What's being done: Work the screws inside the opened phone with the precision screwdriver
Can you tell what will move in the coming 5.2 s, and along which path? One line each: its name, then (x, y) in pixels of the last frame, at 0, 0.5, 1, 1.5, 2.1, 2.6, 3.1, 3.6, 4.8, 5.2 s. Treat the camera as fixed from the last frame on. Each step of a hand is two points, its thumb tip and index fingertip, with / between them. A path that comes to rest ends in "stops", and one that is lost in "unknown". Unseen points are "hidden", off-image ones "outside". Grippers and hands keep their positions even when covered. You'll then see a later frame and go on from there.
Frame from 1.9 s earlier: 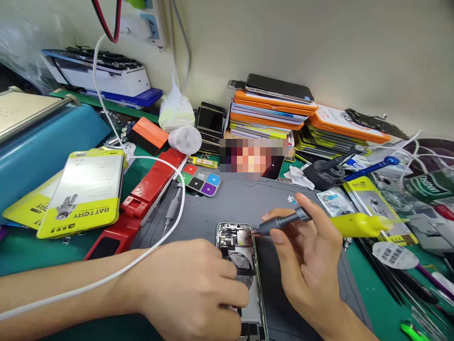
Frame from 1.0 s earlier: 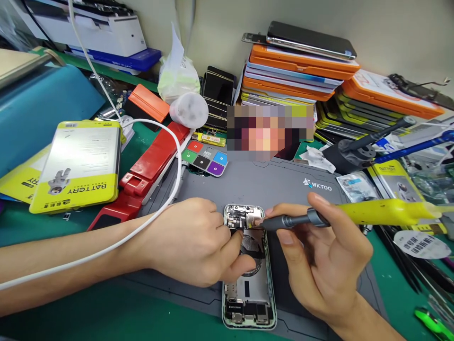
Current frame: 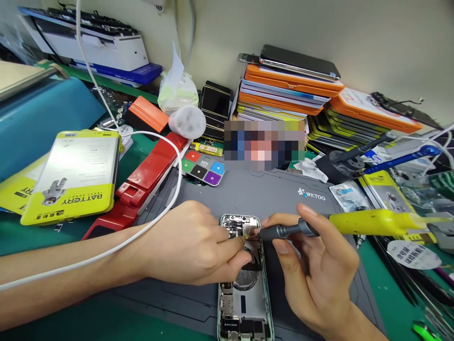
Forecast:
gray precision screwdriver: (285, 231) (278, 240) (280, 233) (303, 244) (298, 224) (289, 225) (278, 224) (278, 224) (305, 220) (308, 219)
left hand: (246, 257)/(234, 249) (243, 240)/(217, 249) (243, 239)/(242, 231) (243, 240)/(248, 237) (239, 265)/(233, 265) (234, 274)/(227, 270) (234, 267)/(224, 269) (241, 262)/(232, 264) (233, 240)/(229, 246) outside
right hand: (276, 246)/(298, 208) (268, 246)/(284, 216) (269, 251)/(294, 212) (285, 249)/(331, 217) (285, 230)/(319, 193) (277, 234)/(304, 197) (266, 235)/(285, 202) (281, 244)/(297, 206) (298, 229)/(337, 192) (303, 227)/(337, 190)

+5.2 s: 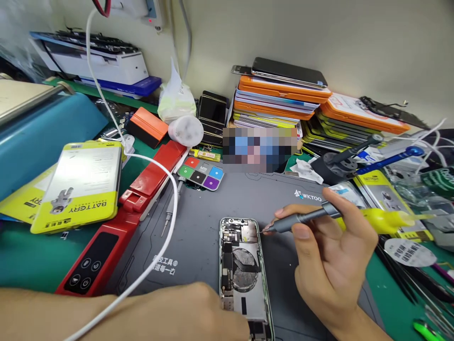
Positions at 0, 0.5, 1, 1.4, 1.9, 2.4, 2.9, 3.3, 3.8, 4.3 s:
gray precision screwdriver: (299, 219) (320, 222) (289, 263) (273, 273) (262, 278) (255, 273) (255, 255) (255, 246) (255, 243) (255, 230)
opened phone with exposed internals: (244, 278) (246, 250) (242, 232) stops
left hand: outside outside/(223, 340) (220, 260)/(217, 265) (218, 245)/(207, 253) (218, 243)/(207, 251) (218, 243)/(209, 250) (216, 252)/(209, 256) (220, 267)/(217, 268) stops
right hand: (296, 226)/(323, 190) (307, 228)/(365, 194) (278, 268)/(260, 246) (260, 278)/(240, 260) (249, 281)/(231, 264) (256, 276)/(236, 246) (253, 261)/(255, 220) (255, 248)/(256, 212) (254, 245)/(254, 208) (256, 226)/(267, 203)

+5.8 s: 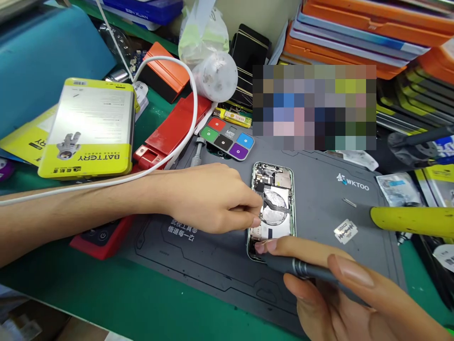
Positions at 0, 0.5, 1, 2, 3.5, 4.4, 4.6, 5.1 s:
gray precision screwdriver: hidden (294, 281) (294, 294) (385, 224) (350, 208) (350, 207) (348, 207) (346, 208)
left hand: (255, 221)/(240, 223) (256, 222)/(242, 224) (261, 224)/(237, 219) (269, 202)/(251, 204) (284, 228)/(287, 226) (282, 226)/(286, 223) (286, 234)/(293, 227) (289, 236)/(293, 231)

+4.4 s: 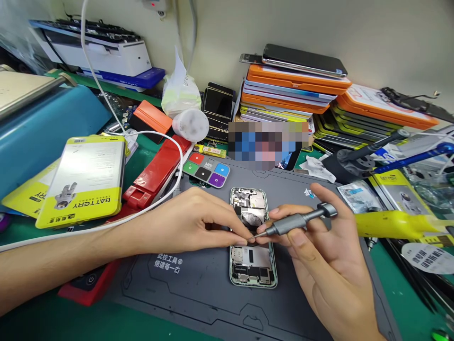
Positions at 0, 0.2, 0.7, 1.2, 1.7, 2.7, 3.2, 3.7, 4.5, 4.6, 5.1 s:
gray precision screwdriver: (297, 221) (295, 221) (294, 222) (297, 223) (305, 227) (294, 221) (295, 222) (297, 220) (307, 231) (306, 229) (321, 221)
left hand: (245, 245)/(253, 241) (247, 252)/(258, 245) (248, 254)/(257, 249) (249, 252)/(256, 246) (248, 249)/(254, 242) (246, 248)/(254, 246) (247, 247)/(257, 247) (250, 246)/(258, 244) (253, 174)/(263, 146) (251, 171)/(263, 143) (239, 155)/(233, 161)
right hand: (296, 225)/(313, 187) (296, 225)/(311, 186) (298, 226)/(312, 186) (298, 229)/(318, 187) (301, 232)/(334, 193) (296, 226)/(312, 184) (299, 227)/(312, 186) (306, 224)/(316, 182) (330, 230)/(328, 191) (329, 229)/(327, 190) (337, 222)/(350, 186)

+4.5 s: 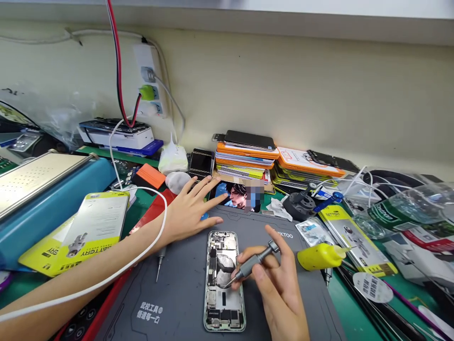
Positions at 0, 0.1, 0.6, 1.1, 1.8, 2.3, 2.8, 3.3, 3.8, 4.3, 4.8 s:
gray precision screwdriver: (253, 262) (253, 262) (258, 253) (243, 226) (238, 226) (231, 230) (233, 228) (233, 230) (235, 230) (255, 221) (257, 230)
left hand: (221, 218)/(227, 195) (219, 216)/(227, 193) (209, 204)/(206, 208) (208, 213)/(196, 219) (203, 233)/(188, 244) (203, 235)/(189, 245) (202, 236)/(189, 246) (203, 236)/(191, 245) (205, 237)/(194, 247) (200, 238)/(182, 249) (174, 233)/(185, 228)
right hand: (263, 260)/(267, 229) (263, 259)/(267, 228) (264, 252)/(274, 225) (241, 234)/(247, 207) (236, 238)/(240, 210) (244, 236)/(233, 213) (243, 235)/(234, 210) (239, 239)/(233, 213) (233, 240)/(234, 213) (250, 229)/(266, 201) (250, 237)/(269, 216)

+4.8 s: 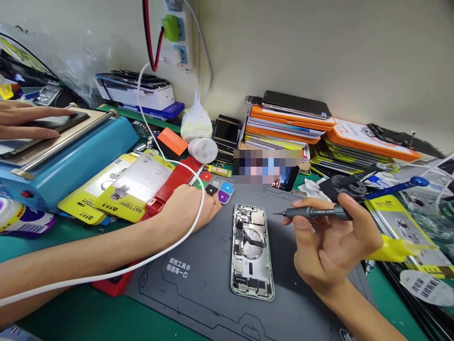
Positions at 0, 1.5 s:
gray precision screwdriver: (312, 212) (288, 222)
left hand: (199, 202)/(209, 199) (219, 200)/(212, 204)
right hand: (293, 218)/(346, 197) (293, 216)/(299, 189)

